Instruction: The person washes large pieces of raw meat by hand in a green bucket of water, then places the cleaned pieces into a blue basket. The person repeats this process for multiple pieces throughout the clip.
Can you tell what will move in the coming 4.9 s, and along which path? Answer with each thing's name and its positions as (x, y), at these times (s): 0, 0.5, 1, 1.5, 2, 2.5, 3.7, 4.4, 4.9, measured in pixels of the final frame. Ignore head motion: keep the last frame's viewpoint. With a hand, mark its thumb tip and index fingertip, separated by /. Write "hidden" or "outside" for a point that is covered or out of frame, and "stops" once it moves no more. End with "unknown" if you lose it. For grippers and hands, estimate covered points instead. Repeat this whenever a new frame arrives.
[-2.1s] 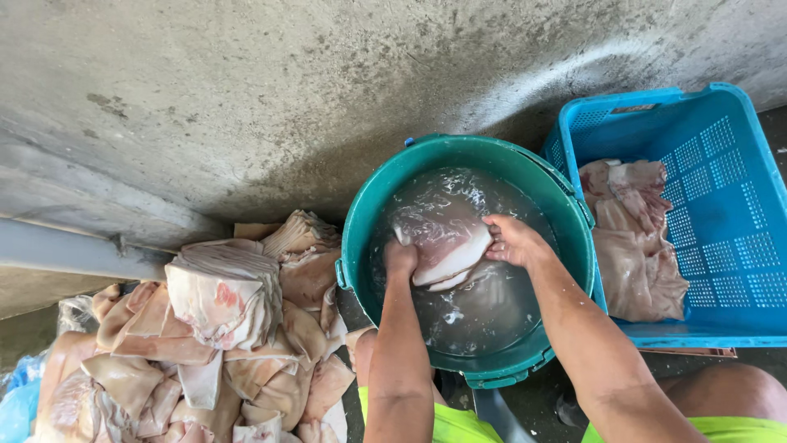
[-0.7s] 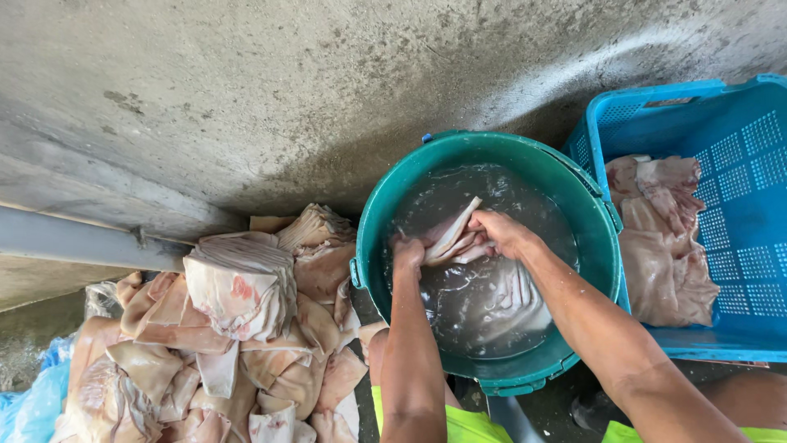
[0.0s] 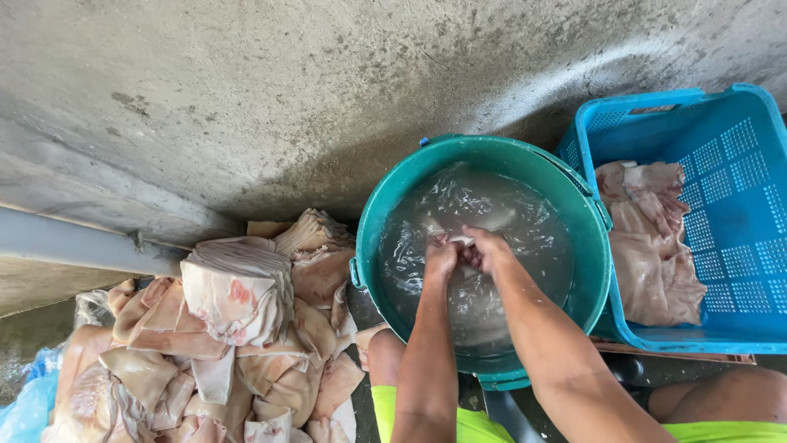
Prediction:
pork skin slab with pink patch: (457, 241) (500, 243) (498, 243) (480, 239) (484, 302) (469, 241) (477, 252) (480, 265) (485, 292)
stack of pale pork skin slabs: (465, 253) (494, 274) (506, 254) (486, 249) (516, 245) hidden hidden hidden hidden
left hand: (462, 242)/(457, 236) (445, 228)/(426, 235) (452, 233)/(427, 233) (448, 227)/(412, 214) (469, 249)/(442, 238) (410, 221)/(421, 209) (464, 272)/(466, 265) (448, 237)/(441, 244) (461, 258)/(453, 246)
right hand: (465, 226)/(461, 240) (530, 256)/(526, 252) (546, 248)/(531, 235) (539, 211)/(502, 220) (506, 205)/(474, 218) (483, 232)/(489, 228) (456, 254)/(452, 243) (477, 230)/(482, 225) (457, 239)/(458, 236)

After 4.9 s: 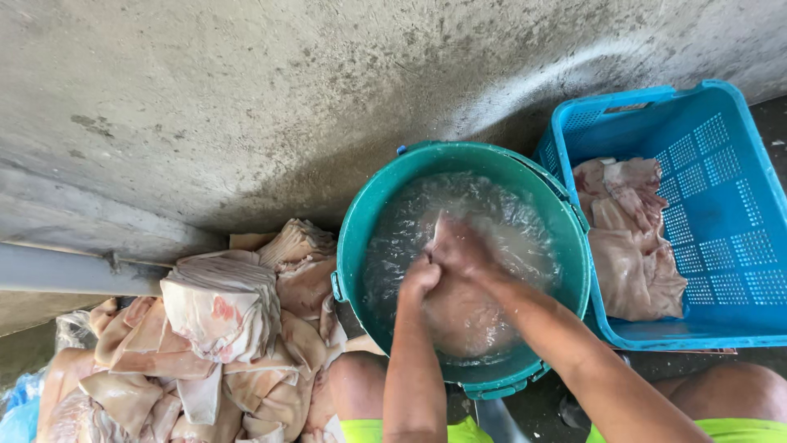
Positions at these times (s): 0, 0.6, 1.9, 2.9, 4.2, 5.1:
pork skin slab with pink patch: (467, 295) (453, 273) (455, 245) (442, 254) (472, 172) (645, 187)
left hand: (442, 262)/(434, 251) (422, 249)/(426, 240) (422, 246)/(424, 238) (415, 248)/(394, 239) (457, 191)/(442, 185) (625, 192)/(607, 175)
right hand: (437, 244)/(439, 240) (428, 247)/(425, 224) (463, 225)/(489, 198) (456, 231)/(474, 206) (512, 207)/(509, 190) (699, 185)/(707, 177)

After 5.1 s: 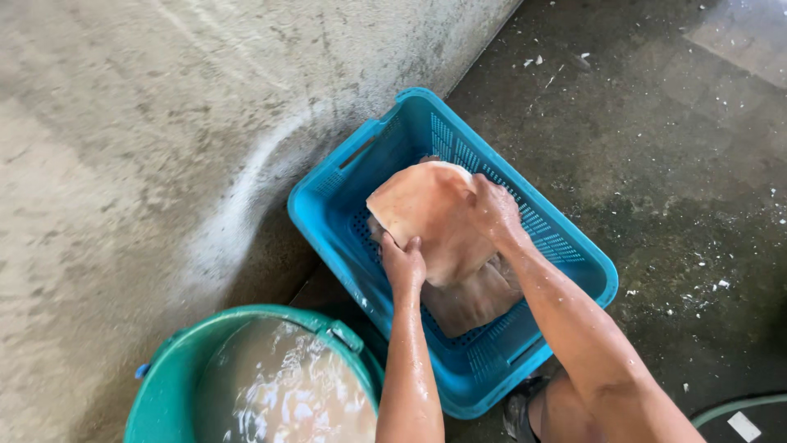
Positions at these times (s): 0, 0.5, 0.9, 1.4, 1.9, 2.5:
stack of pale pork skin slabs: (314, 400) (314, 400) (314, 400) (314, 400) (314, 400) (345, 380)
left hand: (418, 236)/(396, 227) (439, 245)/(411, 220) (447, 254)/(425, 230) (439, 218)/(410, 183) (274, 383)/(263, 366) (292, 409)/(303, 406)
right hand: (470, 197)/(474, 183) (452, 229)/(449, 201) (457, 235)/(458, 210) (440, 191)/(447, 173) (293, 372)/(296, 343) (340, 342)/(356, 323)

